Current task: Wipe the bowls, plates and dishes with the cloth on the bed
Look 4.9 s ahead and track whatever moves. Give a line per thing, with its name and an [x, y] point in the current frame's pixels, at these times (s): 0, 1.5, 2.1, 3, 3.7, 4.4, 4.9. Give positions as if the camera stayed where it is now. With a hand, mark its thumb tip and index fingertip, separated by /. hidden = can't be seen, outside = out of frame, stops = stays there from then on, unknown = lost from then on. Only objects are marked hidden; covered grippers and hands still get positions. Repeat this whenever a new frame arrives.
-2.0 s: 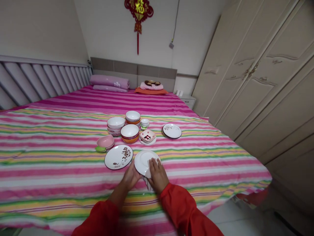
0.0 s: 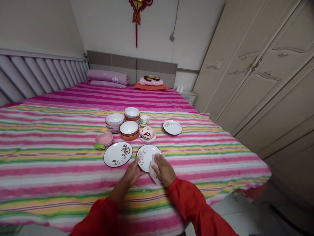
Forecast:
white plate with faint floral pattern: [149, 159] [148, 156] [150, 159] [174, 129] [173, 127] stops
pale pinkish-grey cloth: [155, 171] [165, 153] [162, 166] stops
left hand: [140, 157]/[144, 152] [135, 156]/[138, 152] [135, 156]/[139, 153] [138, 156]/[144, 155] stops
right hand: [152, 166]/[152, 156] [168, 146]/[163, 146] [158, 156]/[163, 166] [178, 132]/[178, 134] [178, 129]/[176, 134] [162, 133]/[167, 124] [164, 133]/[167, 123]

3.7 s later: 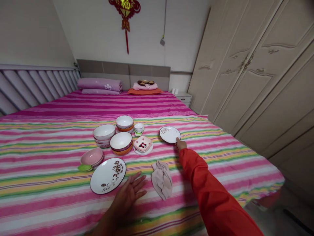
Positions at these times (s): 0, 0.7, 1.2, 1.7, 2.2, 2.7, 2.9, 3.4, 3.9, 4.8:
white plate with dark brown flower: [108, 176] [108, 176] [108, 176] [108, 176] [108, 176] [112, 175] [114, 175] [134, 177] [136, 175] [136, 176]
pale pinkish-grey cloth: [161, 180] [161, 180] [161, 180] [161, 180] [155, 173] [158, 171] [157, 171] [166, 170] [125, 177] [125, 180]
left hand: [133, 176]/[139, 171] [133, 178]/[139, 171] [133, 179]/[140, 174] [132, 175]/[140, 170] [113, 188]/[113, 184] unknown
right hand: [177, 136]/[174, 141] [159, 142]/[164, 130] [161, 141]/[164, 130] [157, 155]/[162, 143] [150, 180]/[155, 166] [158, 180]/[157, 167] [160, 182]/[157, 167] [166, 175]/[164, 164] [123, 184]/[120, 172] [124, 183]/[120, 172]

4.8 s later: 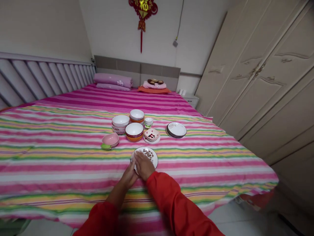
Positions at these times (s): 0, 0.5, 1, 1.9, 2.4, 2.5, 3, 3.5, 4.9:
white plate with dark brown flower: [146, 159] [145, 161] [146, 160] [146, 162] [145, 162] [146, 162] [152, 150] [147, 162] [146, 162]
pale pinkish-grey cloth: [135, 161] [147, 166] [137, 159] [139, 160] [142, 171] [142, 170] [155, 162] [159, 168] [154, 168]
right hand: [136, 162]/[133, 153] [149, 168]/[146, 158] [138, 159]/[135, 152] [139, 159]/[138, 151] [143, 180]/[140, 165] [145, 177]/[139, 166] [155, 152]/[153, 149] [158, 154]/[157, 156] [155, 160]/[152, 153]

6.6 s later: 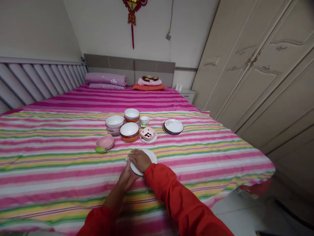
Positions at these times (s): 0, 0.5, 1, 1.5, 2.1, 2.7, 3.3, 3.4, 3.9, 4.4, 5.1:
white plate with dark brown flower: [144, 162] [143, 163] [145, 161] [143, 164] [144, 154] [142, 163] [144, 161] [143, 162] [142, 163] stops
pale pinkish-grey cloth: [129, 159] [149, 164] [130, 161] [149, 171] [151, 165] [153, 171] [133, 167] [132, 169] [145, 162] [138, 174] [140, 160]
right hand: [130, 159]/[127, 157] [151, 161]/[150, 153] [129, 164]/[128, 156] [147, 165]/[149, 154] [153, 159]/[148, 150] [153, 153]/[154, 160] [127, 176]/[129, 158] [127, 181]/[127, 163] [141, 162]/[143, 151] [140, 184]/[134, 172] [137, 154]/[136, 145]

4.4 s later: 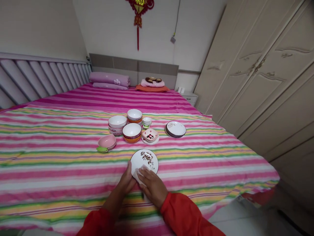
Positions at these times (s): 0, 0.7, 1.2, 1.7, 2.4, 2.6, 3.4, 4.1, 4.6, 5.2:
white plate with dark brown flower: [144, 164] [143, 165] [142, 162] [143, 183] [145, 173] [145, 176] [145, 190] [145, 174] [144, 176] [147, 175]
pale pinkish-grey cloth: [139, 176] [141, 161] [146, 180] [156, 180] [149, 184] [149, 186] [156, 185] [146, 190] [157, 177] [154, 188]
left hand: [132, 161]/[142, 159] [132, 160]/[137, 154] [130, 160]/[138, 156] [137, 169]/[143, 167] [132, 169]/[140, 166] unknown
right hand: [140, 186]/[135, 173] [138, 155]/[138, 146] [154, 162]/[152, 161] [151, 166]/[150, 166] [157, 168]/[157, 165] [156, 169]/[156, 166] [153, 169]/[150, 164] [155, 171]/[154, 168] [154, 161]/[153, 160] [158, 168]/[154, 164]

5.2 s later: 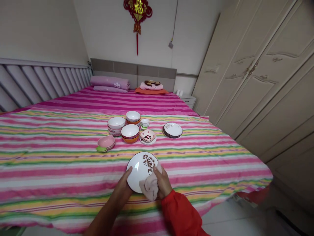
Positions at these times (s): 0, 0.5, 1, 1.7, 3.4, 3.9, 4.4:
white plate with dark brown flower: [143, 172] [143, 176] [127, 165] [150, 154] [173, 129] stops
pale pinkish-grey cloth: [151, 186] [166, 179] [156, 175] [148, 174] stops
left hand: [134, 168]/[140, 166] [137, 174]/[134, 168] [119, 165]/[122, 162] [133, 151]/[140, 150] [134, 158]/[136, 155] stops
right hand: [153, 166]/[151, 163] [152, 166]/[145, 166] [153, 161]/[144, 157] [162, 152]/[161, 162] [173, 133]/[173, 139] [132, 146]/[140, 152] [152, 136]/[156, 141]

